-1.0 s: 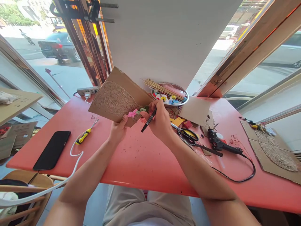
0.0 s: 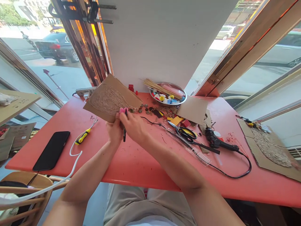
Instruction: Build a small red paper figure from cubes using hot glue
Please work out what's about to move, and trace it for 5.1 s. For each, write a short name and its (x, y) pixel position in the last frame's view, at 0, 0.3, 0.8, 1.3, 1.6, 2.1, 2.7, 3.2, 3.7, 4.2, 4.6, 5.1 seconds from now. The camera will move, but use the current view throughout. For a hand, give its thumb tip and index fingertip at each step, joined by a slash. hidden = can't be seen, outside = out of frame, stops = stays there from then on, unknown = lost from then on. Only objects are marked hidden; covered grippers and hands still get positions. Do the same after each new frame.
black pen: (125, 129) (135, 124) (137, 119) (136, 117) (132, 115) (126, 128) (127, 131) (128, 134) (131, 136) (147, 121) (152, 116) (153, 109)
cardboard with twine vase and pink flower: (112, 100) (110, 98) (111, 99) (110, 98) (117, 101) (114, 100) (120, 103) (121, 102) (122, 102) (128, 106) (133, 111) (135, 109)
left hand: (120, 110)/(119, 114) (119, 108)/(116, 109) (120, 111)/(118, 111) (120, 109)/(120, 117) (124, 113)/(123, 121) (121, 111)/(122, 119) (124, 109)/(123, 117) (125, 109)/(122, 116) (126, 110)/(121, 119) (130, 115)/(128, 114) (119, 111)/(122, 107) (121, 111)/(120, 113)
right hand: (120, 116)/(117, 118) (127, 112)/(131, 115) (133, 113)/(135, 111) (130, 111)/(135, 113) (127, 116)/(132, 112) (128, 120)/(125, 118) (129, 122)/(125, 122) (130, 125)/(126, 125) (130, 126)/(126, 127) (144, 109)/(145, 111) (149, 105)/(154, 105) (147, 98)/(153, 101)

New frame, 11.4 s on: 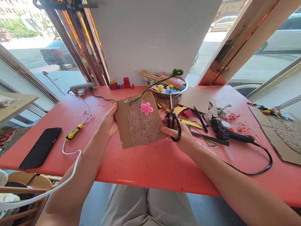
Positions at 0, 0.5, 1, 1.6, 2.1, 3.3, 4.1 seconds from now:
cardboard with twine vase and pink flower: (140, 121) (152, 108) (151, 106) (159, 124) (147, 108) (154, 109) (117, 97)
black-handled scissors: (173, 121) (190, 113) (189, 114) (191, 113) hidden (194, 113) hidden
left hand: (118, 101)/(122, 100) (142, 120)/(139, 121) (144, 120)/(141, 121) (125, 103)/(132, 113) (133, 110)/(130, 112) (149, 122)/(143, 121) (128, 103)/(125, 110)
right hand: (156, 128)/(160, 123) (168, 119)/(171, 114) (168, 118)/(171, 117) (169, 118)/(171, 118) unknown

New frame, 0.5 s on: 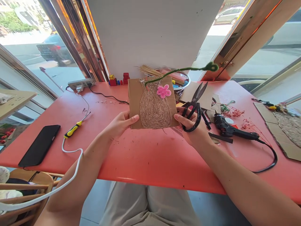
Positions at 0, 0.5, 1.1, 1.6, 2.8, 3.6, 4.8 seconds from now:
cardboard with twine vase and pink flower: (153, 104) (152, 102) (160, 121) (148, 104) (155, 105) (116, 92) (121, 90)
black-handled scissors: (193, 109) (192, 110) (194, 109) hidden (198, 109) hidden (152, 138)
left hand: (143, 117)/(140, 118) (145, 117)/(142, 118) (125, 98)/(133, 110) (133, 107)/(130, 108) (150, 118)/(143, 118) (128, 99)/(125, 106) (143, 110)/(135, 117)

